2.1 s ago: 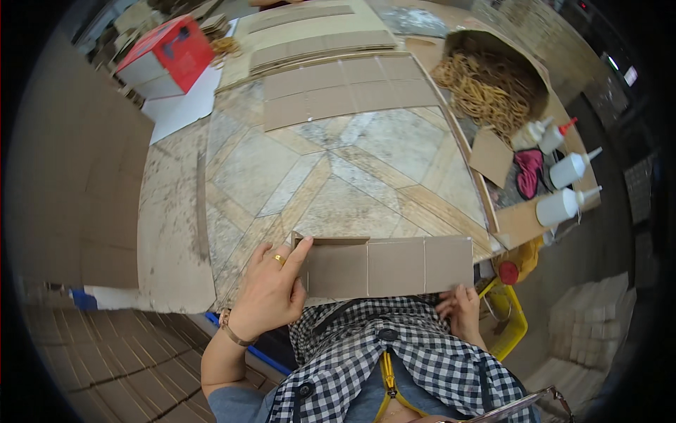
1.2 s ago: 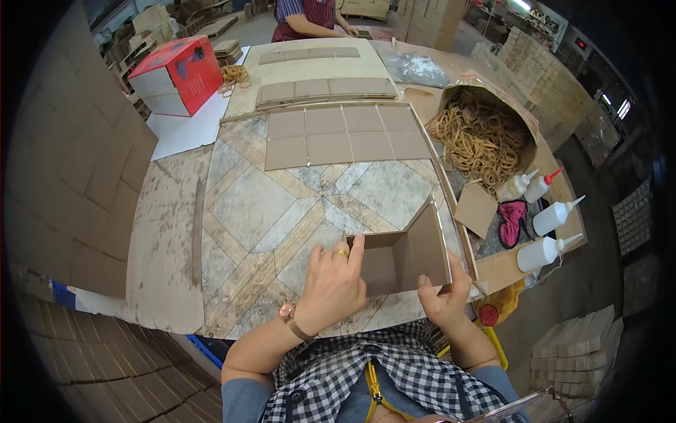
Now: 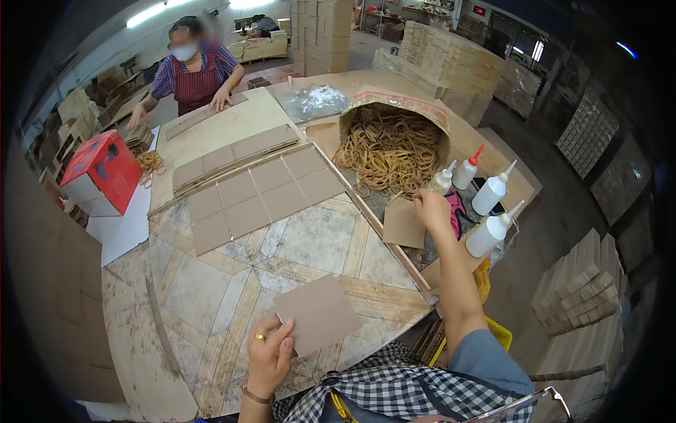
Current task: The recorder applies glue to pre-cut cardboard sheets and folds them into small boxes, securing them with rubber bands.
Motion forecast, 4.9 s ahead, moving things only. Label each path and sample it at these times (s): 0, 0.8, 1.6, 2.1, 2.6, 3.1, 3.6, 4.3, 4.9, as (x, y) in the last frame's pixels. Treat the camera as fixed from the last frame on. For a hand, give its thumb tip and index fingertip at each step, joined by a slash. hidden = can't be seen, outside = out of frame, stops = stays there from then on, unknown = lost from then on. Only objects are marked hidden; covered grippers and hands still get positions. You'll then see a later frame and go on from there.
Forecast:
scored cardboard box strip: (316, 314) (323, 312) (323, 314) (304, 295) (300, 297) (302, 294) (282, 290) (282, 285) (282, 307)
yellow rubber band: (416, 197) (322, 264) (312, 289) (303, 291) (307, 318) (295, 282) hidden hidden hidden
yellow rubber band: hidden hidden hidden hidden hidden hidden (387, 153) (299, 298) (263, 280)
left hand: (292, 338)/(292, 325) (286, 319)/(283, 312) (269, 302)/(272, 305) (268, 307)/(253, 275) (267, 298)/(264, 279) (265, 304)/(263, 288) (238, 331)/(228, 321) (270, 328)/(238, 298) (237, 299)/(237, 293)
right hand: (415, 201)/(417, 199) (315, 258)/(314, 258) (358, 255)/(357, 245) (340, 269)/(317, 241) (316, 266)/(302, 259) (390, 174)/(390, 170) (392, 153)/(393, 151) (325, 262)/(307, 245) (291, 260)/(283, 265)

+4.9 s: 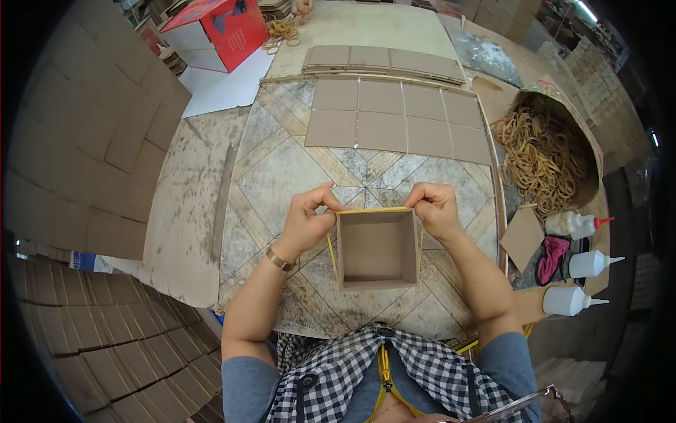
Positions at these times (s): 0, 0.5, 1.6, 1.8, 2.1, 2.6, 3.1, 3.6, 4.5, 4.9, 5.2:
scored cardboard box strip: (377, 250) (373, 254) (321, 284) (311, 302) (229, 332) (254, 420) outside outside hidden hidden hidden
pink and black cloth: (552, 259) (552, 259) (372, 271) (379, 270) hidden hidden hidden hidden (547, 268) stops
yellow rubber band: (375, 210) hidden (347, 293) (310, 302) (227, 335) hidden hidden hidden hidden hidden hidden
left hand: (334, 214)/(339, 210) (307, 219)/(306, 204) (341, 330)/(332, 325) (320, 343)/(312, 335) (270, 361)/(253, 352) (272, 405)/(277, 414) outside outside unknown
right hand: (415, 207)/(405, 207) (501, 228)/(498, 214) (380, 267)/(371, 243) (396, 277)/(382, 256) (494, 235)/(495, 217) (400, 227)/(388, 207) (313, 324)/(297, 325) (314, 325)/(299, 324) (384, 312)/(379, 309) (489, 254)/(492, 243) (512, 260)/(533, 217)

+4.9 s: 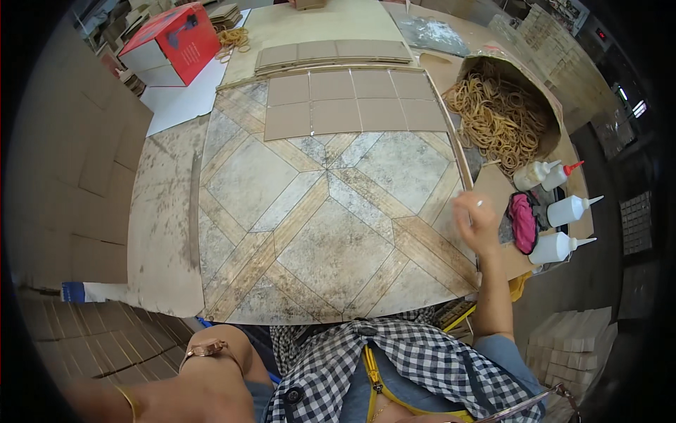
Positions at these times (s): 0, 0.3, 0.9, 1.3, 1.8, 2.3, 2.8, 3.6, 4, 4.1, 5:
scored cardboard box strip: (357, 115) (357, 115) (354, 100) (350, 123) (311, 304) (316, 289) (310, 297) (318, 291) (370, 296) (376, 294) (378, 241)
square cardboard piece: (494, 190) (487, 189) (461, 188) (428, 178) (286, 283) (264, 303) (255, 297) (258, 292) (318, 281) (326, 278) hidden
right hand: (458, 211)/(458, 200) (484, 217)/(496, 172) (478, 201)/(472, 183) (454, 192)/(445, 182) (310, 270)/(293, 268) (297, 304)/(282, 299) (292, 291)/(280, 288) (275, 283)/(267, 252) (441, 311)/(437, 307) (443, 308)/(441, 300) (377, 275)/(384, 233)

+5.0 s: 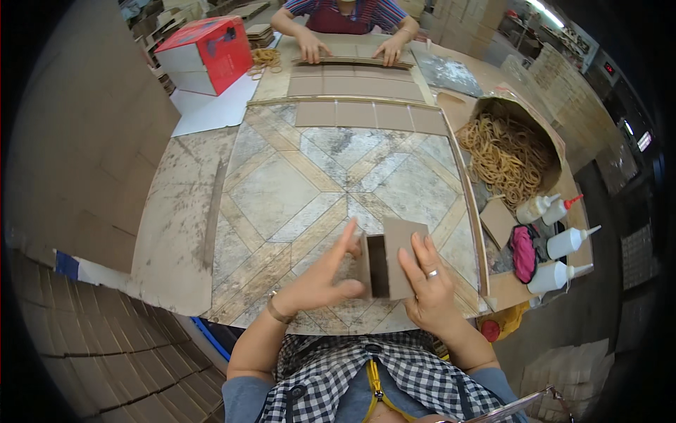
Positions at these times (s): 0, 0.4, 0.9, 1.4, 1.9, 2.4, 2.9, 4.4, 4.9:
scored cardboard box strip: (393, 260) (392, 263) (391, 265) (392, 263) (395, 263) (397, 264) (391, 271) (380, 240) (380, 240)
yellow rubber band: hidden hidden hidden (494, 196) (451, 190) (382, 239) (388, 245) hidden hidden
left hand: (365, 287)/(354, 222) (362, 285)/(369, 254) (362, 281)/(366, 255) (362, 271)/(367, 253) (363, 261)/(360, 233) (346, 232)/(343, 235) (350, 245)/(352, 230) (337, 260)/(321, 236) (346, 280)/(351, 256)
right hand: (391, 290)/(401, 250) (408, 311)/(411, 260) (503, 199)/(500, 194) (496, 198)/(495, 194) (449, 183)/(448, 179) (421, 219)/(419, 210) (414, 243)/(408, 232) (456, 183)/(453, 184) (530, 151)/(532, 153)

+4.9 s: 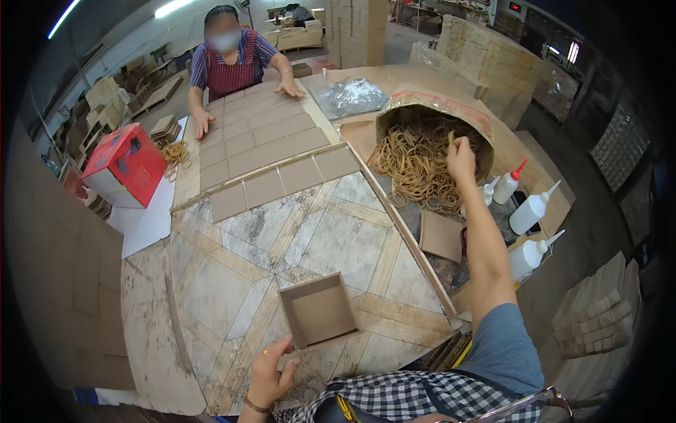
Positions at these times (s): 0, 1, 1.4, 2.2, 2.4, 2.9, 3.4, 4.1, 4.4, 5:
scored cardboard box strip: (318, 310) (328, 305) (335, 305) (246, 408) outside outside outside outside outside hidden
square cardboard piece: (319, 313) (327, 306) (334, 309) hidden hidden hidden hidden hidden hidden hidden
yellow rubber band: (452, 139) (334, 333) (318, 277) (221, 422) outside hidden hidden hidden hidden hidden
left hand: (297, 358)/(290, 338) (296, 341)/(284, 290) (283, 297)/(284, 277) outside/(235, 421) outside outside outside outside outside (240, 335)/(240, 328)
right hand: (452, 144)/(455, 144) (377, 305)/(356, 270) (360, 263)/(345, 260) (247, 411)/(224, 397) outside (271, 402)/(254, 403) (272, 405)/(254, 405) (274, 412)/(260, 411) outside/(267, 422) (399, 294)/(395, 286)

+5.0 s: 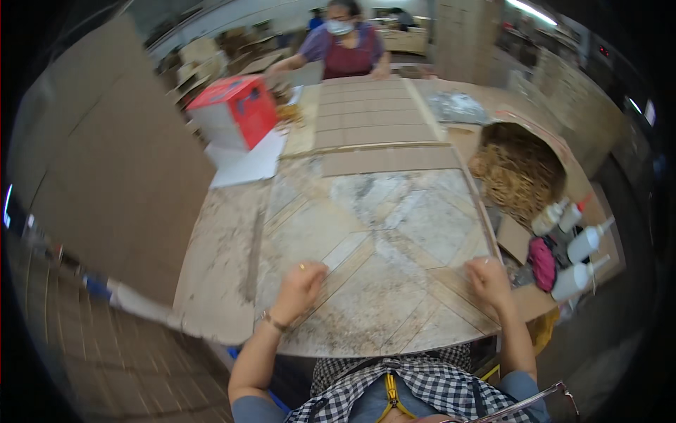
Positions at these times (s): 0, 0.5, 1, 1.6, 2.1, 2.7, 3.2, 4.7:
scored cardboard box strip: (391, 160) (393, 161) (390, 155) (365, 204) (351, 333) (346, 334) (338, 336) (433, 306)
square cardboard piece: (513, 237) (513, 237) (513, 237) (510, 235) (461, 230) (319, 326) (312, 326) (417, 289)
pink and black cloth: (542, 262) (535, 245) (530, 257) (542, 257) stops
left hand: (320, 277)/(324, 270) (340, 180)/(337, 174) (330, 155)/(337, 162) (287, 214)/(292, 212) (278, 373)/(282, 365) (288, 361)/(288, 353) (296, 362)/(281, 351) (406, 320)/(397, 279)
right hand: (468, 275)/(467, 267) (528, 245)/(533, 234) (536, 236)/(537, 236) (506, 258)/(513, 233) (475, 238)/(472, 234) (349, 325)/(341, 322) (344, 326)/(335, 321) (445, 327)/(456, 295)

